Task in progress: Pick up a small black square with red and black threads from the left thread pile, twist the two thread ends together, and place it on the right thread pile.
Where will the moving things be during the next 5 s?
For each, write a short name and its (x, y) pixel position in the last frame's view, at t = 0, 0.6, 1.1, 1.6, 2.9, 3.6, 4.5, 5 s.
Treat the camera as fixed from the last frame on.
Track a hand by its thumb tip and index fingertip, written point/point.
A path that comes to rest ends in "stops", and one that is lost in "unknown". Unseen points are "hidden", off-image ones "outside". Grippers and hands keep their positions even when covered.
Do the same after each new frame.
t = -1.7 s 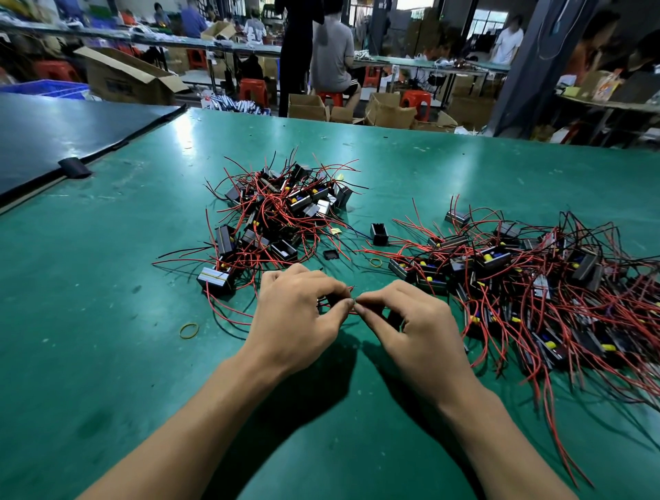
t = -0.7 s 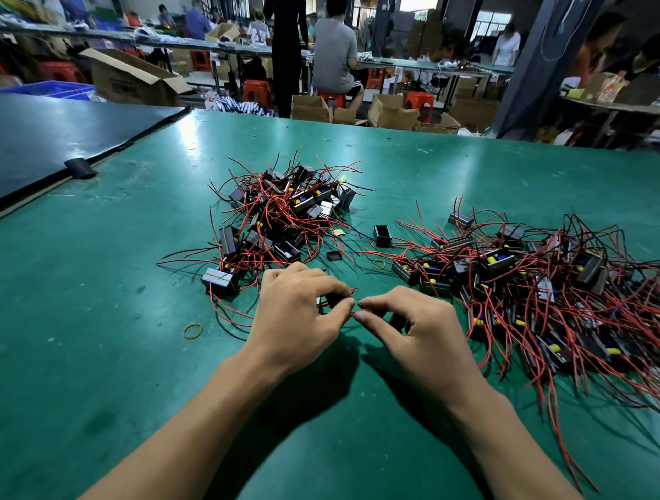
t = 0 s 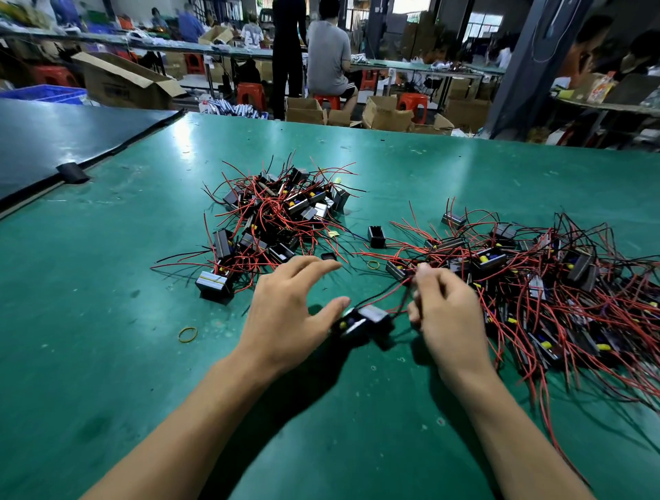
small black module with red and black wires: (353, 327) (398, 320) (350, 327) (350, 327) (350, 327) (350, 327) hidden hidden
small black module with red and black wires: (375, 320) (416, 313) (455, 306) stops
small black module with red and black wires: (213, 286) (213, 286) (229, 280) (244, 276) hidden (328, 319) (332, 322) (325, 321)
small black module with red and black wires: (223, 244) (223, 244) (223, 244) (223, 244) (238, 245) (359, 132) (411, 286) (388, 295)
left hand: (347, 298)/(340, 264) (356, 332)/(361, 325) (238, 262)/(238, 248) (262, 267)/(241, 261) (334, 316)/(324, 294) (354, 324)/(327, 313) (353, 323)/(327, 322) (336, 322)/(326, 310)
right hand: (419, 262)/(413, 291) (384, 280)/(391, 261) (293, 280)/(294, 275) (339, 281)/(342, 281) (240, 247)/(257, 257) (368, 104)/(347, 130) (394, 280)/(401, 291) (374, 300)/(385, 303)

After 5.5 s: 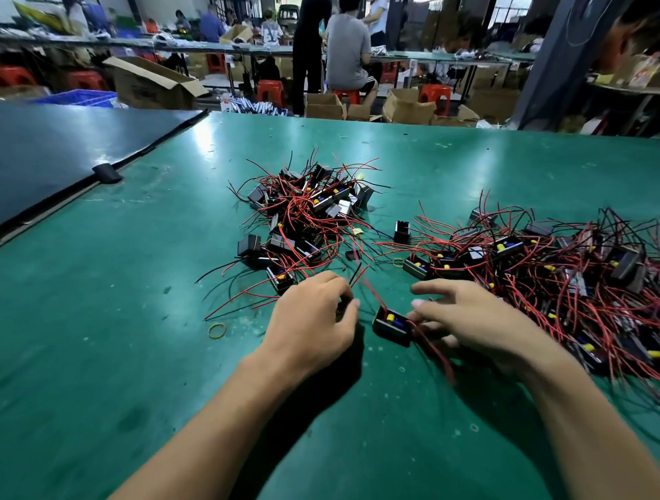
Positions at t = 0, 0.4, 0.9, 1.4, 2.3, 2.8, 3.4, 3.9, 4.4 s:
small black module with red and black wires: (343, 307) (340, 308) (331, 298) (340, 323) (345, 311) (350, 312) (356, 309) hidden hidden
small black module with red and black wires: (393, 327) (382, 330) (428, 318) (431, 309) (418, 327) (421, 316) (417, 329) (414, 341) (411, 346)
left hand: (358, 302)/(350, 300) (357, 306)/(352, 297) (347, 291)/(343, 290) (362, 281)/(356, 282) (362, 292)/(358, 280) (378, 295)/(376, 286) (378, 295)/(381, 293) (369, 285)/(372, 278) (373, 285)/(377, 278)
right hand: (413, 308)/(405, 292) (391, 343)/(369, 331) (386, 314)/(420, 332) (392, 299)/(396, 300) (386, 307)/(379, 294) (392, 303)/(389, 299) (395, 296)/(392, 290) (393, 297)/(391, 301) (382, 307)/(379, 308)

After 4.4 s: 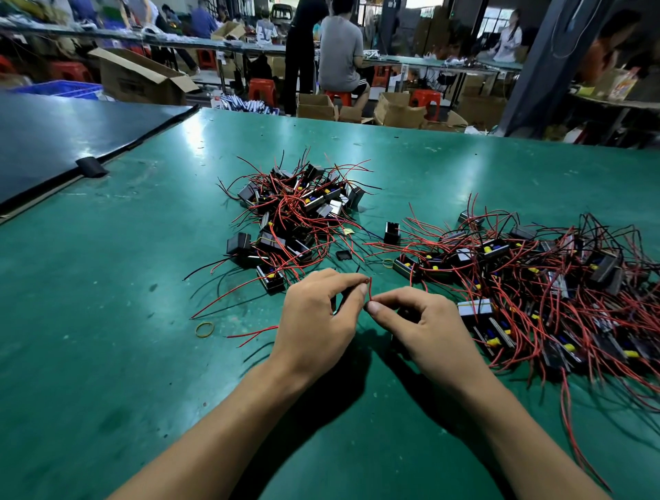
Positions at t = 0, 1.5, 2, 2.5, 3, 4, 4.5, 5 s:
left hand: (362, 285)/(367, 277) (370, 293)/(367, 293) (369, 297)/(367, 297) (377, 303)/(376, 304) (367, 294)/(368, 295) (372, 295)/(373, 297) (370, 299)/(369, 302) (369, 297)/(368, 300)
right hand: (370, 307)/(367, 307) (380, 301)/(375, 294) (378, 305)/(370, 294) (381, 299)/(382, 315) (386, 297)/(379, 292) (385, 292)/(382, 309) (378, 307)/(378, 298) (386, 290)/(389, 295)

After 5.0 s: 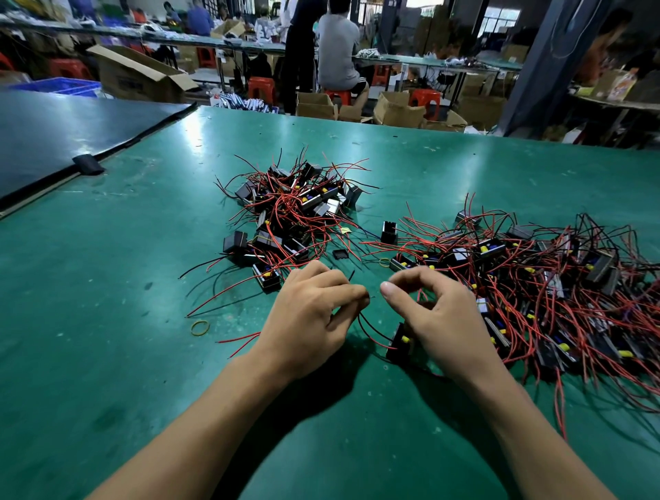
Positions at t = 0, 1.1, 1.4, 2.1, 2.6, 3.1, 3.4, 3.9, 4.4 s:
small black module with red and black wires: hidden hidden hidden (330, 331) (326, 332) (323, 352) (321, 356) (325, 351) (322, 345)
small black module with red and black wires: (402, 344) (397, 348) (397, 351) (393, 352) (393, 348) (398, 353) stops
left hand: (365, 295)/(363, 298) (363, 293)/(359, 297) (365, 296)/(364, 297) (352, 285)/(354, 279) (344, 284)/(352, 277) (352, 287)/(358, 292) (351, 291)/(357, 296) (361, 297)/(361, 295) (365, 297)/(362, 297)
right hand: (382, 288)/(385, 293) (375, 305)/(373, 300) (375, 296)/(378, 309) (363, 314)/(358, 301) (372, 305)/(375, 274) (373, 299)/(364, 289) (371, 303)/(363, 297) (366, 305)/(365, 303) (371, 297)/(359, 268)

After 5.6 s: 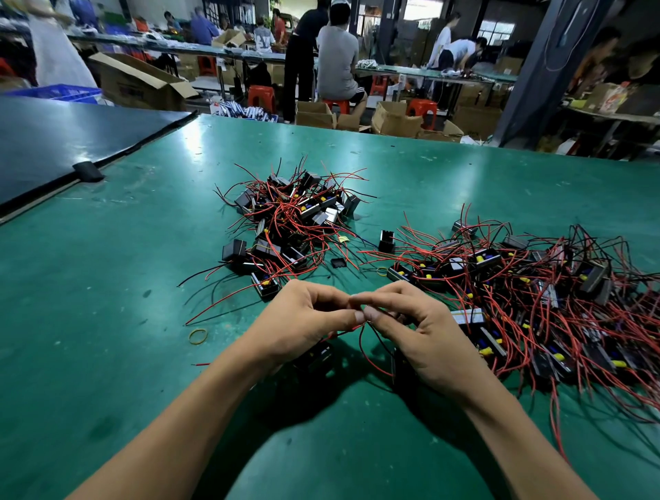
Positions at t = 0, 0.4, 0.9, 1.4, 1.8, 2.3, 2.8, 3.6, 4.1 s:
small black module with red and black wires: (401, 369) (405, 371) (402, 375) (405, 377) (406, 379) (404, 375) (405, 375) (403, 378) (409, 383)
right hand: (366, 312)/(353, 299) (368, 308)/(372, 324) (363, 321)/(362, 317) (364, 316)/(359, 281) (368, 311)/(372, 322) (364, 323)/(362, 318) (365, 318)/(363, 308) (364, 317)/(366, 305) (376, 309)/(374, 307)

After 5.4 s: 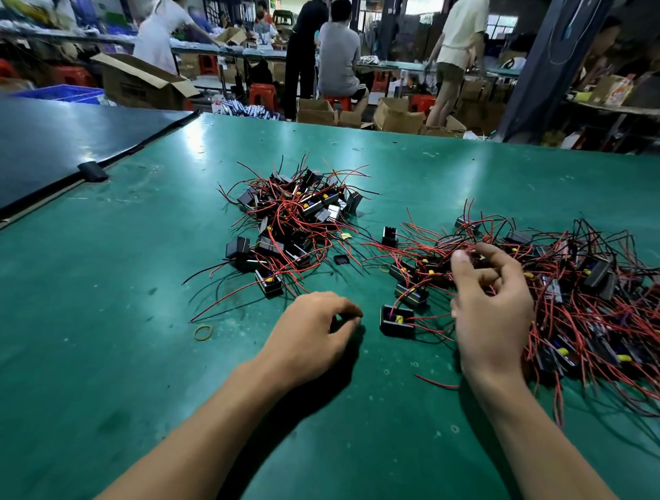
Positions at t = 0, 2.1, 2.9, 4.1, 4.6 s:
small black module with red and black wires: (269, 282) (333, 315) (314, 304) (318, 319) (321, 313)
small black module with red and black wires: (270, 247) (316, 146) (415, 272) (420, 285) (390, 318)
small black module with red and black wires: hidden (253, 210) (177, 267) stops
left hand: (360, 318)/(363, 315) (342, 314)/(345, 290) (326, 300)/(326, 263) (320, 273)/(322, 278) (307, 271)/(305, 275)
right hand: (459, 255)/(466, 251) (306, 148)/(310, 145) (412, 263)/(406, 268) (428, 279)/(416, 265) (389, 321)/(396, 309)

